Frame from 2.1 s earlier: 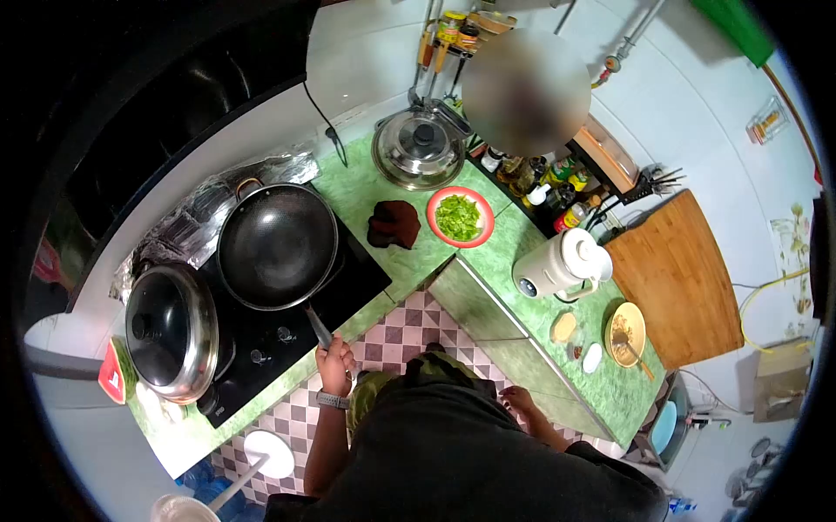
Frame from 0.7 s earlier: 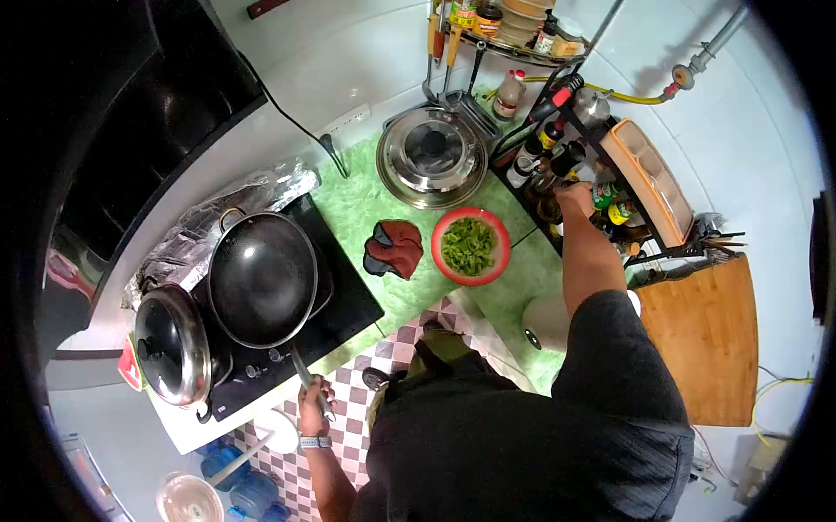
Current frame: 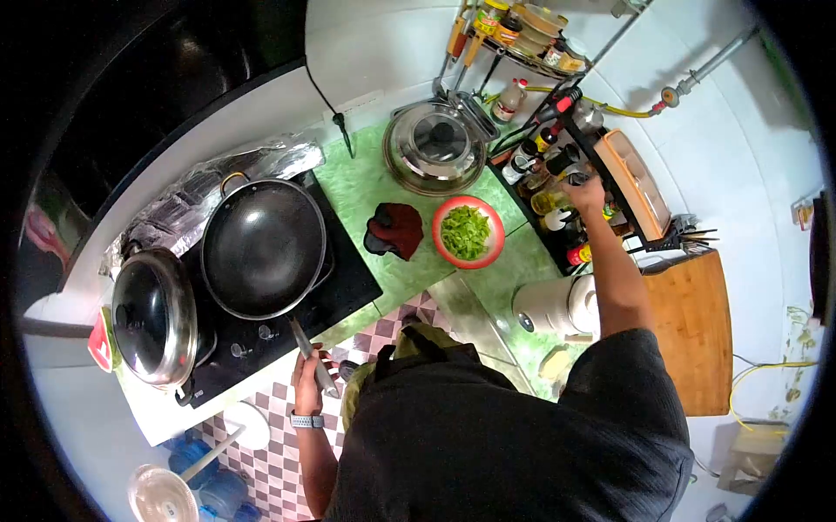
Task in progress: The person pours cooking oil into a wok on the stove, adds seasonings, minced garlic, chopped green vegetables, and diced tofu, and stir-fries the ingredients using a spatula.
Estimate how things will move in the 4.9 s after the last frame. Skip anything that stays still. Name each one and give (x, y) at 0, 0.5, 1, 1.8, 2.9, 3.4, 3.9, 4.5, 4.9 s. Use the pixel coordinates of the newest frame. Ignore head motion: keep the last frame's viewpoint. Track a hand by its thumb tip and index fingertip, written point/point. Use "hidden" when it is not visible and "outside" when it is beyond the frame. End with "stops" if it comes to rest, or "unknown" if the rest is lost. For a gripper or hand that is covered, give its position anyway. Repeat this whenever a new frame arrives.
glass oil bottle with black cap: (559, 191) (508, 181) (330, 218) (232, 312) (254, 285) (246, 279) (244, 274) (230, 276) (232, 281)
left hand: (312, 353)/(320, 346) (322, 357)/(324, 348) (321, 360)/(307, 350) (323, 288)/(299, 286) (295, 250)/(316, 250) (273, 250)/(303, 254) (261, 257)/(296, 250) (243, 263)/(275, 264) (247, 266)/(281, 268)
right hand: (563, 186)/(589, 182) (530, 174)/(544, 145) (375, 199)/(365, 146) (251, 274)/(229, 212) (240, 263)/(230, 226) (232, 257)/(227, 220) (225, 248)/(228, 211) (217, 249)/(217, 212) (216, 258)/(218, 218)

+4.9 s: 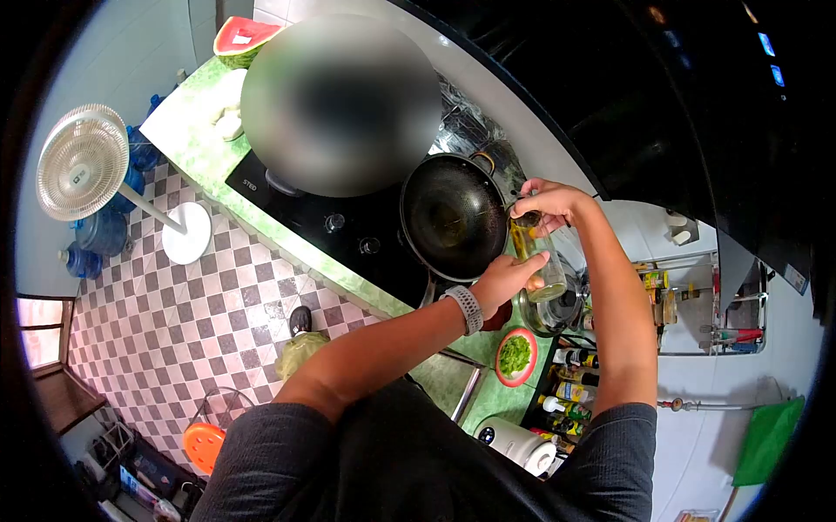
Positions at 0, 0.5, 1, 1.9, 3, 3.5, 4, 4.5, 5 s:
glass oil bottle with black cap: (536, 251) (534, 242) (532, 241) (530, 236) (557, 234) (609, 291) (611, 360) (582, 397) (571, 390)
left hand: (544, 257)/(542, 278) (543, 246)/(541, 273) (543, 243)/(536, 271) (540, 245)/(538, 265) (531, 275)/(526, 238) (426, 295)/(429, 276) (423, 318)/(409, 319) (409, 319)/(406, 306) (402, 317)/(399, 305)
right hand: (514, 214)/(526, 197) (513, 206)/(525, 192) (512, 204)/(523, 188) (514, 196)/(526, 181) (572, 234)/(614, 203) (608, 299)/(653, 279) (613, 356)/(634, 368) (585, 389)/(588, 409) (572, 384)/(579, 405)

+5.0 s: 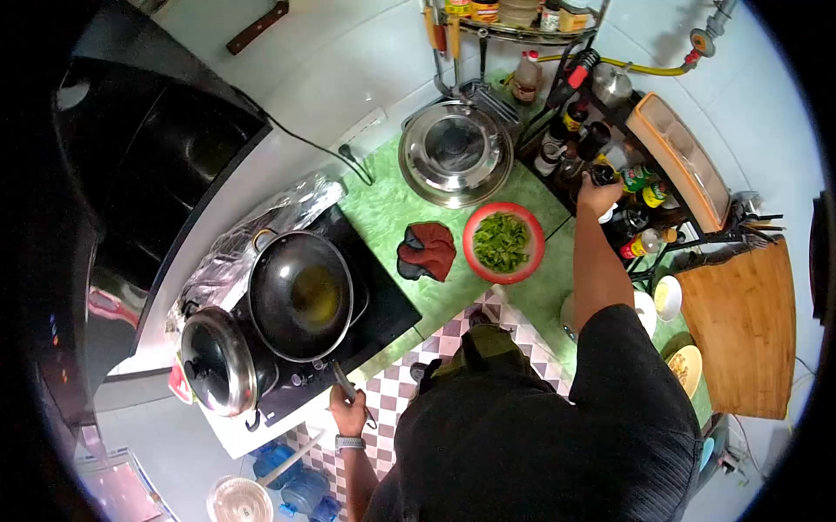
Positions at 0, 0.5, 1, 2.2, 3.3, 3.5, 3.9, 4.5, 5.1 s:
red and grey cloth: (426, 251) (426, 251) (420, 248) (458, 373) (436, 289) (433, 279) (435, 286) (444, 273) (444, 273)
left hand: (359, 394)/(350, 388) (360, 391)/(349, 388) (352, 406)/(346, 400) (418, 421)/(452, 408) (389, 469)/(400, 455) (387, 489)/(395, 478) (404, 505)/(409, 498) (351, 386)/(356, 386) (359, 382)/(362, 388)
right hand: (585, 175)/(621, 179) (454, 235)/(450, 206) (425, 257)/(418, 248) (459, 389)/(459, 374) (442, 325)/(433, 299) (440, 318)/(427, 291) (441, 306)/(434, 297) (474, 356)/(464, 345) (512, 382)/(506, 374)

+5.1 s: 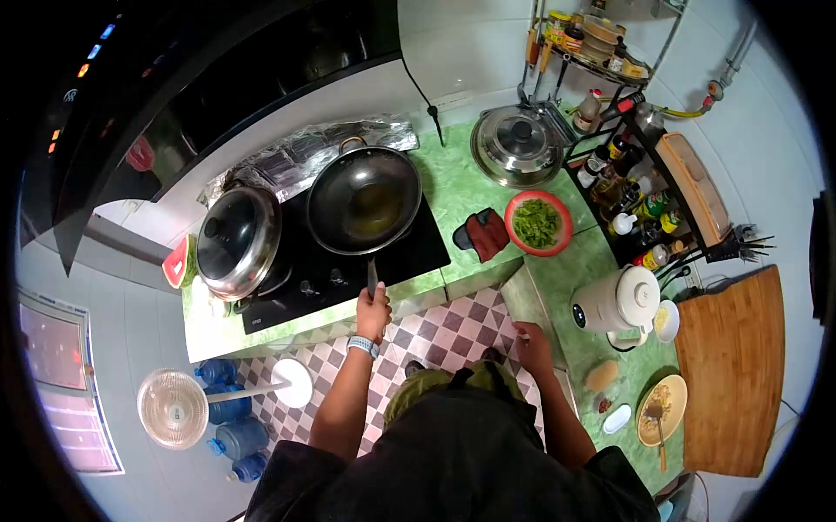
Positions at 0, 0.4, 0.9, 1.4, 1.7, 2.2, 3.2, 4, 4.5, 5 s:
left hand: (383, 283)/(382, 292) (379, 281)/(380, 290) (355, 300)/(372, 303) (372, 350)/(381, 353) (373, 373)/(377, 371) (379, 385)/(383, 383) (451, 385)/(451, 383) (599, 409)/(594, 405) (596, 414)/(592, 406) (580, 422)/(572, 419)
right hand: (520, 338)/(517, 327) (519, 340)/(518, 336) (557, 390)/(561, 378) (615, 417)/(622, 407) (612, 411)/(615, 407) (605, 401)/(608, 403) (610, 405)/(612, 404) (602, 409)/(605, 406) (599, 415)/(599, 414) (586, 420)/(589, 418)

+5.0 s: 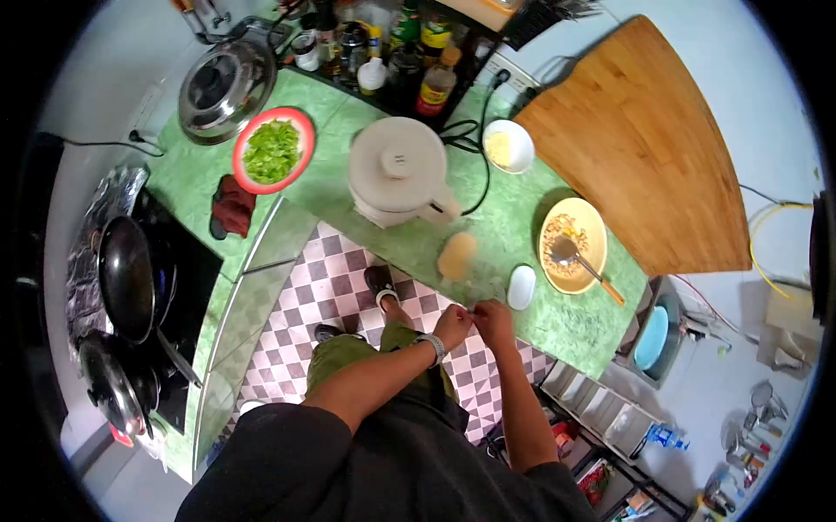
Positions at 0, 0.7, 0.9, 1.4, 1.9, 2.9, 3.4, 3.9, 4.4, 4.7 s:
clear plastic spice container: (478, 295) (335, 333) (237, 372) (129, 392) (149, 416) (143, 417) (149, 399) (133, 384) (146, 408) (169, 438)
left hand: (473, 317)/(463, 316) (343, 362)/(324, 335) (251, 388)/(230, 363) (148, 406)/(140, 398) (165, 435)/(163, 431) (159, 437)/(153, 430) (171, 426)/(161, 417) (146, 403)/(144, 398) (161, 426)/(159, 423) (190, 458)/(183, 452)
right hand: (475, 316)/(477, 313) (343, 359)/(339, 353) (245, 383)/(241, 376) (120, 395)/(116, 388) (108, 302)/(106, 301) (99, 399)/(96, 400) (167, 419)/(166, 418) (107, 375)/(106, 373) (96, 279)/(97, 283) (73, 315)/(71, 320)

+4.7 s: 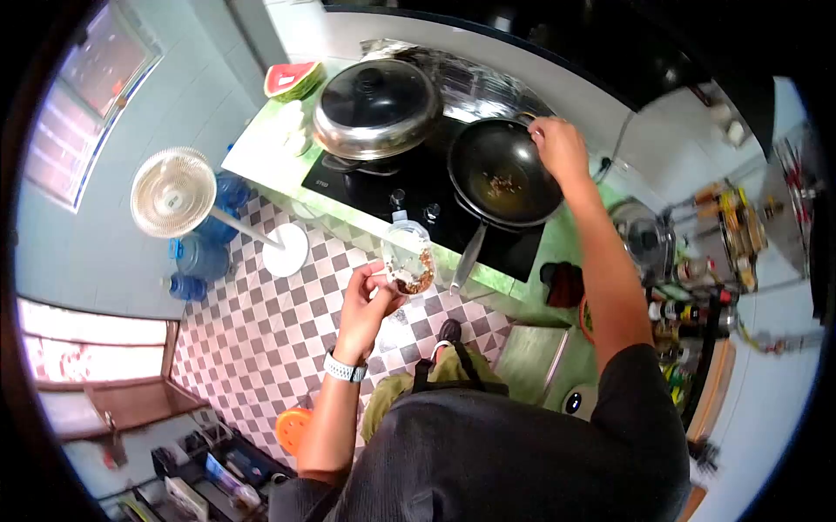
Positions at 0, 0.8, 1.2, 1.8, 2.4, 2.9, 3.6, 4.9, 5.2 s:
clear plastic spice container: (408, 257) (490, 480) (524, 481) (532, 479) stops
white bowl of minced garlic: (612, 461) (612, 461) (612, 461) (612, 458) (577, 510) (548, 489) (530, 460) (414, 309) (375, 268)
metal spatula with wooden handle: outside outside outside outside outside outside outside (480, 352) (425, 317)
left hand: (389, 288)/(384, 269) (475, 476)/(486, 470) (520, 481)/(526, 472) (517, 483)/(519, 480) (577, 497)/(569, 493) (552, 483)/(546, 471) (528, 445)/(527, 442) (377, 283)/(405, 291) (334, 252)/(363, 258)
right hand: (542, 141)/(534, 130) (506, 517)/(516, 513) (542, 521)/(547, 519) (601, 468)/(593, 467) (572, 516)/(560, 517) outside outside (486, 457)/(498, 446) (444, 404)/(453, 398)

